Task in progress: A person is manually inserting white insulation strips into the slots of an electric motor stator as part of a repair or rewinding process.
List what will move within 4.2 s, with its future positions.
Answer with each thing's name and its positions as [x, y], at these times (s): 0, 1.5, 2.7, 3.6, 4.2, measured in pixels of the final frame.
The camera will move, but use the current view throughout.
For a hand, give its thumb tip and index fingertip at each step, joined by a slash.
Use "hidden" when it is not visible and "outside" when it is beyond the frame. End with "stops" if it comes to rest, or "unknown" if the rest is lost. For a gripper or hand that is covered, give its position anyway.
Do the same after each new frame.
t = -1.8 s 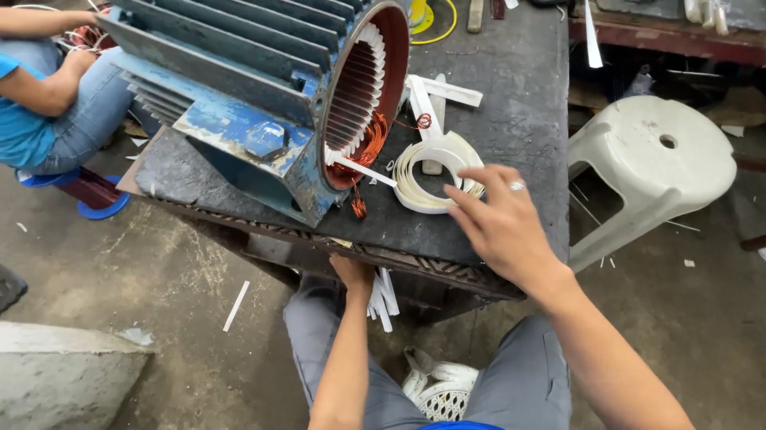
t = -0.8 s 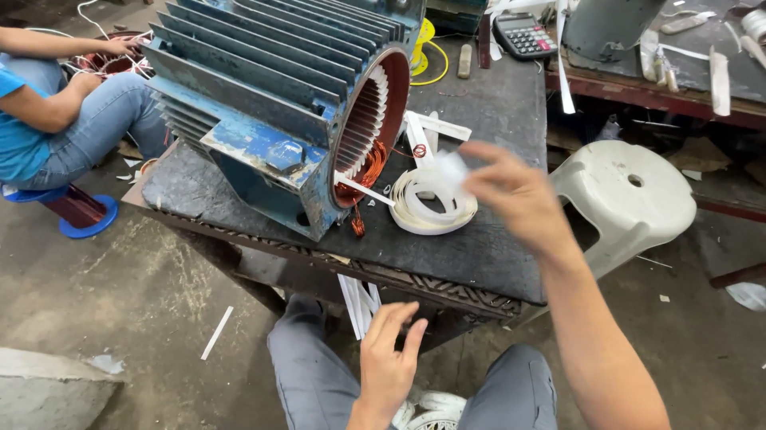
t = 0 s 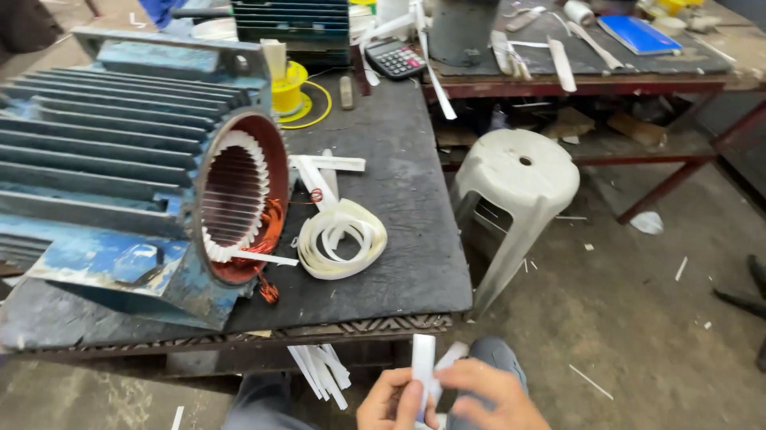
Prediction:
white insulation strip: [424, 364] outside [330, 402] outside outside
left hand: [419, 382]/[428, 386] [388, 363]/[375, 356] [406, 370]/[413, 377] [408, 358]/[415, 355] [393, 371]/[396, 370]
right hand: [458, 400]/[439, 387] [391, 361]/[382, 357] [408, 357]/[403, 361] [415, 364]/[410, 356] [456, 333]/[438, 317]

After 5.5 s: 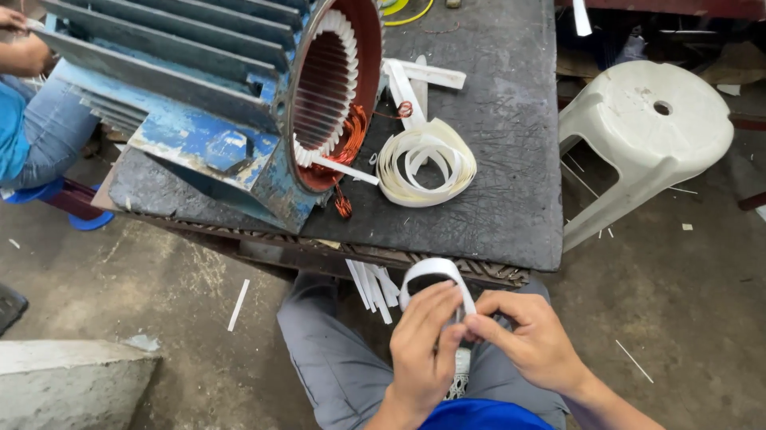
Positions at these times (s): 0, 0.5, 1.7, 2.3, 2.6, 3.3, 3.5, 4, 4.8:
white insulation strip: [440, 265] [385, 250] [446, 297] [479, 236] [483, 228] [478, 243] [486, 249] [500, 263] [492, 275]
left hand: [462, 328]/[465, 299] [450, 356]/[447, 322] [479, 316]/[489, 325] [474, 328]/[480, 337] [480, 306]/[495, 320] [476, 333]/[484, 326] [480, 310]/[489, 334] [491, 310]/[489, 341] [472, 341]/[484, 328]
right hand: [465, 320]/[466, 332] [461, 321]/[463, 336] [485, 304]/[476, 298] [488, 288]/[481, 289] [485, 295]/[473, 299] [475, 297]/[473, 299] [479, 299]/[475, 305] [488, 302]/[479, 297] [484, 296]/[483, 297]

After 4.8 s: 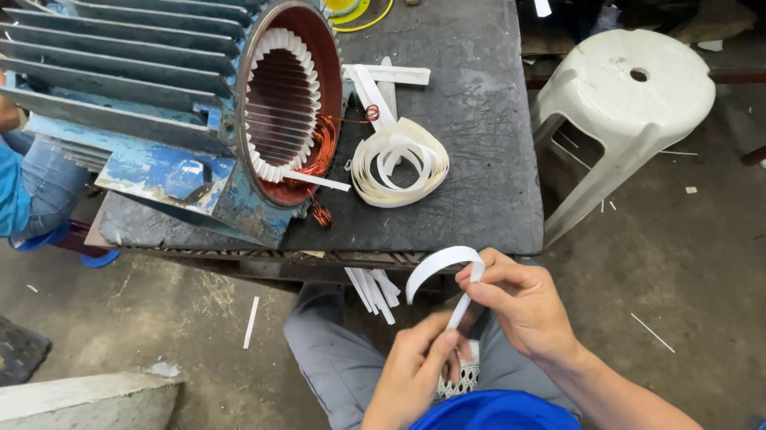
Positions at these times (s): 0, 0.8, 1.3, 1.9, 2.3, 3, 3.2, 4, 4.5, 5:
white insulation strip: [475, 265] [481, 268] [474, 256] [494, 264] [486, 278] [481, 277] [490, 273] [466, 285] [480, 293] [467, 316]
left hand: [461, 332]/[474, 318] [473, 304]/[485, 320] [469, 311]/[479, 307] [480, 299]/[488, 322] [474, 318]/[490, 320] [469, 301]/[483, 312] [474, 309]/[486, 324] [464, 310]/[480, 319] [469, 321]/[484, 331] [448, 335]/[464, 345]
right hand: [470, 287]/[468, 288] [481, 285]/[472, 290] [470, 271]/[458, 271] [481, 283]/[471, 285] [485, 279]/[471, 278] [471, 294]/[457, 289] [476, 290]/[468, 295] [458, 300]/[447, 298] [476, 299]/[474, 298] [550, 230]/[533, 234]

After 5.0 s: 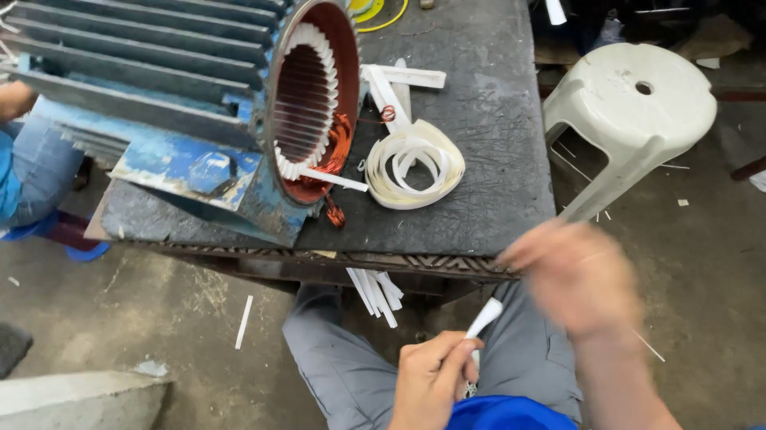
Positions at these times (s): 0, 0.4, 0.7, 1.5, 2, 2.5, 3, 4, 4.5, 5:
white insulation strip: [481, 321] [358, 317] [398, 270] hidden hidden hidden hidden hidden hidden hidden
white insulation strip: hidden hidden hidden hidden [412, 150] [472, 145] [434, 302] [429, 292] [384, 326] [416, 310]
left hand: [462, 340]/[478, 351] [318, 275]/[328, 270] [332, 265]/[331, 261] [378, 280]/[361, 272] [360, 324]/[358, 319] [424, 297]/[439, 278] [431, 289]/[454, 283] [471, 328]/[476, 317] [479, 328]/[472, 311] [468, 323]/[477, 314]
right hand: [572, 237]/[555, 241] [401, 365]/[393, 336] [395, 280]/[396, 285] [389, 272]/[388, 266] [476, 170]/[429, 162] [499, 200]/[494, 209] [473, 366]/[468, 365] [476, 310]/[461, 292] [477, 315]/[464, 308] [479, 308]/[466, 299]

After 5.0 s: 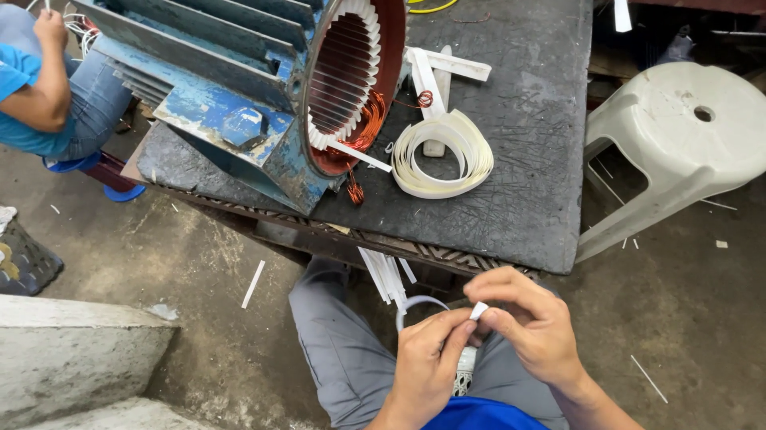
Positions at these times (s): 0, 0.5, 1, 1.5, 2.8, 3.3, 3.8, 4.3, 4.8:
white insulation strip: [421, 302] [375, 356] [384, 372] [388, 375] [405, 372] [395, 369] [491, 319] [486, 308] [502, 310]
left hand: [471, 323]/[481, 316] [480, 332]/[485, 312] [479, 329]/[486, 330] [469, 323]/[479, 333] [487, 339]/[498, 346] [476, 324]/[478, 343] [484, 332]/[491, 338] [469, 332]/[479, 344] [479, 343]/[485, 355]
right hand: [484, 310]/[472, 300] [476, 317]/[470, 317] [484, 316]/[473, 311] [471, 321]/[463, 320] [502, 321]/[501, 316] [484, 326]/[480, 320] [505, 306]/[503, 305] [482, 325]/[475, 304] [496, 321]/[490, 320]

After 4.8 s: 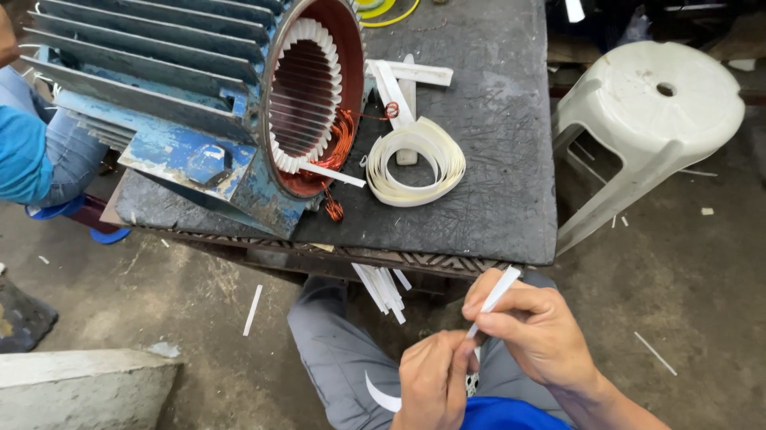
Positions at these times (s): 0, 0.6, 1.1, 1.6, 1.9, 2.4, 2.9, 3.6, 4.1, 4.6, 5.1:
white insulation strip: [486, 308] [464, 335] [456, 254] [476, 253] [479, 247] [487, 267] [464, 257] [487, 261] [488, 273] [486, 272] [489, 292]
left hand: [467, 344]/[475, 354] [454, 331]/[465, 312] [474, 295]/[484, 284] [479, 305]/[492, 308] [479, 308]/[487, 322] [461, 337]/[473, 346] [465, 304]/[475, 325] [473, 321]/[482, 338] [472, 335]/[479, 327] [476, 305]/[480, 332] [473, 332]/[485, 342]
right hand: [481, 319]/[474, 320] [481, 335]/[473, 351] [468, 311]/[467, 319] [483, 303]/[475, 295] [483, 296]/[478, 297] [486, 282]/[480, 280] [458, 299]/[456, 305] [479, 295]/[470, 293] [480, 289]/[475, 289] [476, 296]/[460, 294] [492, 280]/[486, 277]

